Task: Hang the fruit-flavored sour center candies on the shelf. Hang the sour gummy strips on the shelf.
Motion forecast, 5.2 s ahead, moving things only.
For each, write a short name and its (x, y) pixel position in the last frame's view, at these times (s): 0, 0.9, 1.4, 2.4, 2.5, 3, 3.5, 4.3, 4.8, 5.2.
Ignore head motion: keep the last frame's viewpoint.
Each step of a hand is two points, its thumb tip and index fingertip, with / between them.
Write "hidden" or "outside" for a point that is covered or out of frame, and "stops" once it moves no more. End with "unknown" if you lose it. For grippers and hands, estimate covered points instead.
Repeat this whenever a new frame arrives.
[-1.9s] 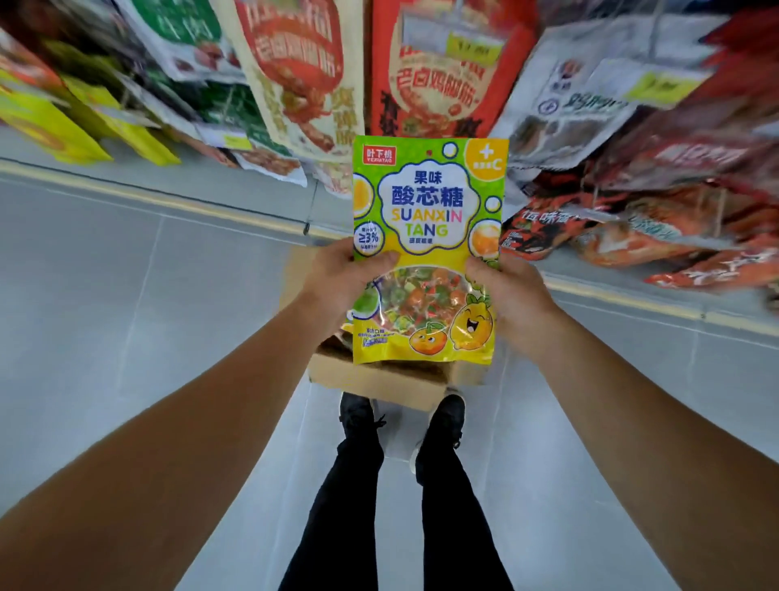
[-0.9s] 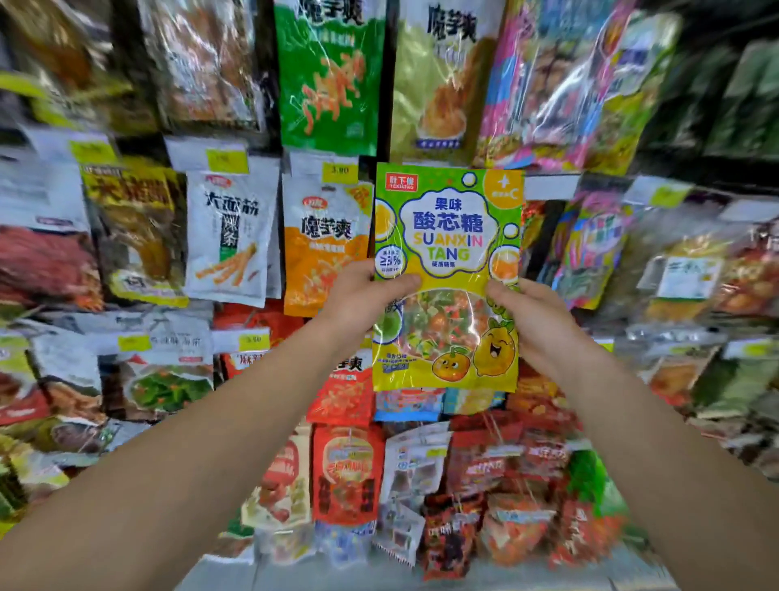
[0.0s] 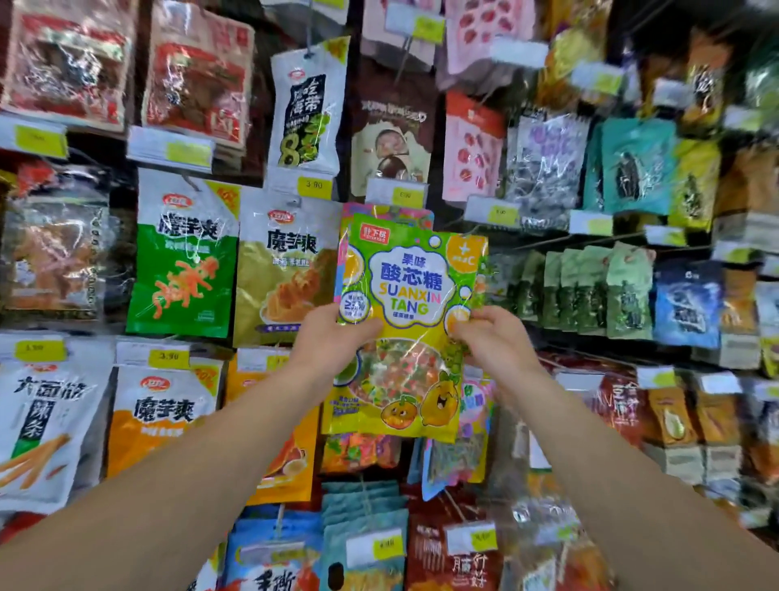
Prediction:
green and yellow sour center candy bag: (404, 329) (455, 310) (472, 282) (488, 291) (486, 292) (472, 288) (469, 287) (469, 310) stops
white and yellow price tag holder: (493, 213) (489, 200) (492, 196) (492, 212) stops
left hand: (380, 322)/(382, 316) (444, 281)/(438, 282) (462, 258)/(445, 264) (476, 302)/(466, 306) (479, 323)/(456, 317) (473, 326)/(449, 305) (443, 321)/(426, 301) outside outside outside
right hand: (444, 326)/(455, 325) (511, 210)/(502, 194) (513, 201)/(502, 201) (507, 321)/(520, 293) (504, 320)/(520, 298) (485, 309)/(502, 302) (484, 329)/(502, 309) outside outside outside

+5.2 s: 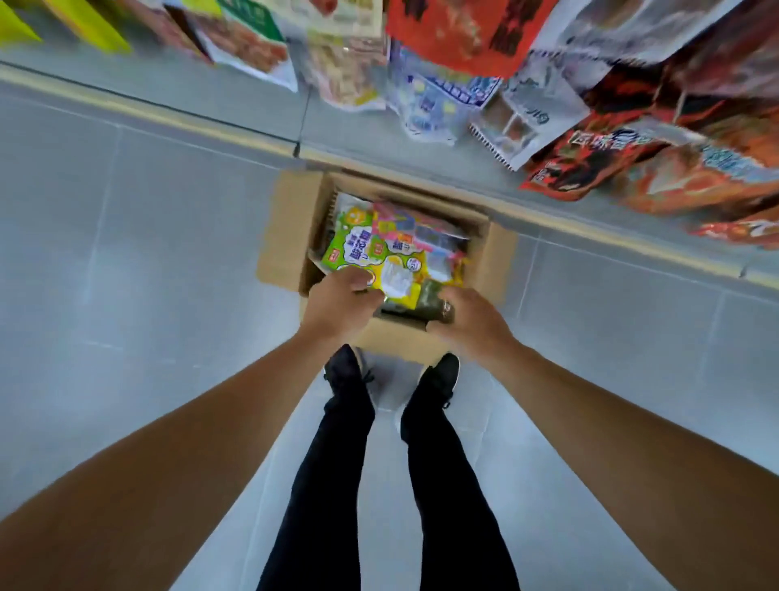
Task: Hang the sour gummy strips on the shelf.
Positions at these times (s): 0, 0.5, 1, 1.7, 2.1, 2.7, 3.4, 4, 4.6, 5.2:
green and yellow sour center candy bag: (372, 258) (366, 257) (368, 239) (386, 243) (439, 160) hidden hidden hidden hidden hidden
left hand: (378, 294)/(372, 289) (356, 281)/(351, 275) (337, 275)/(334, 273) (367, 268)/(364, 258) (388, 210)/(383, 191) unknown
right hand: (430, 324)/(441, 302) (388, 305)/(393, 279) (391, 269)/(396, 252) (406, 281)/(403, 265) (471, 238)/(464, 217) unknown

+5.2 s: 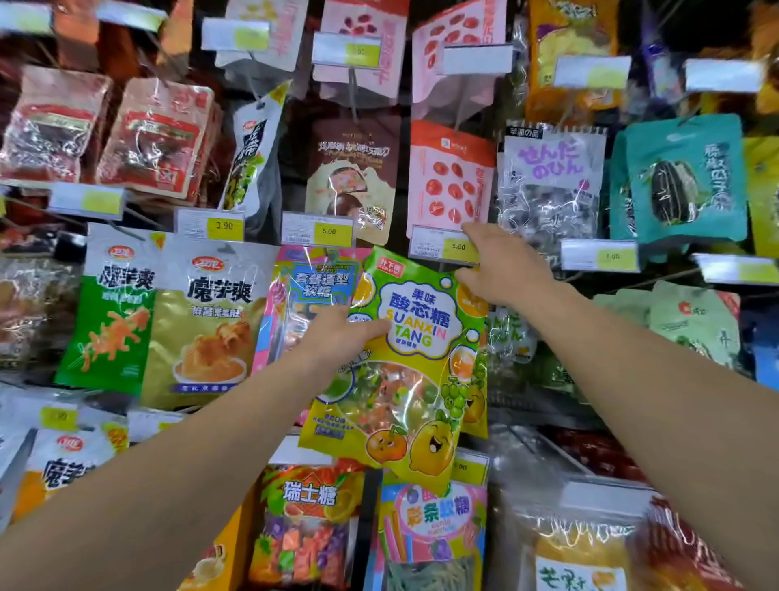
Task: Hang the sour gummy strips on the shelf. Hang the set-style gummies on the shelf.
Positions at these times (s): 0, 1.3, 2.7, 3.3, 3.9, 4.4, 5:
green and yellow sour center candy bag: (396, 368) (436, 343) (439, 349) (435, 343) (430, 379) stops
white and yellow price tag holder: (444, 246) (443, 230) (447, 246) stops
left hand: (389, 320)/(375, 322) (419, 294)/(394, 306) (397, 395)/(388, 356) (400, 410)/(397, 375) outside outside outside
right hand: (459, 271)/(465, 223) (473, 234)/(465, 238) (454, 372)/(489, 351) (452, 400)/(481, 372) outside outside outside

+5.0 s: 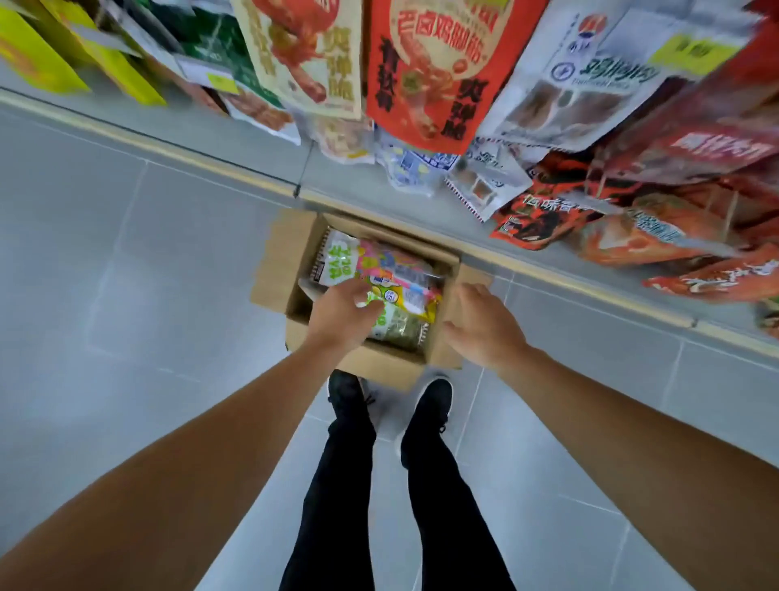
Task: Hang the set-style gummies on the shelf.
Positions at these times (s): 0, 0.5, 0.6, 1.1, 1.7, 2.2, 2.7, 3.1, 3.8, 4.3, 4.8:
pink and blue sour gummy strips bag: (399, 269) (399, 269) (392, 268) (404, 245) (407, 274) (380, 234) (477, 143) hidden hidden hidden hidden
left hand: (378, 298)/(373, 283) (373, 293)/(369, 287) (372, 288)/(367, 284) (378, 281)/(366, 279) (393, 287)/(372, 273) (370, 248)/(369, 258) (385, 221)/(414, 206) unknown
right hand: (446, 320)/(456, 300) (412, 291)/(419, 273) (407, 284)/(414, 265) (418, 254)/(418, 261) (414, 267)/(415, 280) (414, 253)/(403, 243) (580, 252)/(551, 249) unknown

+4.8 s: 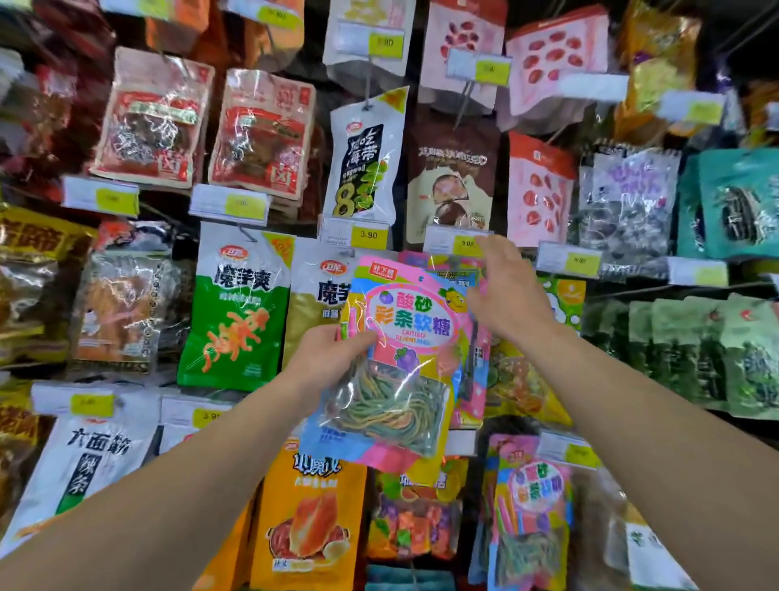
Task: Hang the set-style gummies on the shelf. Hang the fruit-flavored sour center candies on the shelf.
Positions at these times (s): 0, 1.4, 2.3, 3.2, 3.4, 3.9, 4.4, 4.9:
pink and blue sour gummy strips bag: (392, 368) (526, 358) (430, 340) hidden hidden hidden hidden hidden
left hand: (377, 330)/(360, 350) (427, 343)/(399, 349) (401, 380)/(382, 336) outside outside outside outside outside
right hand: (473, 291)/(479, 242) (461, 367)/(490, 319) (445, 381)/(479, 335) outside outside outside outside outside

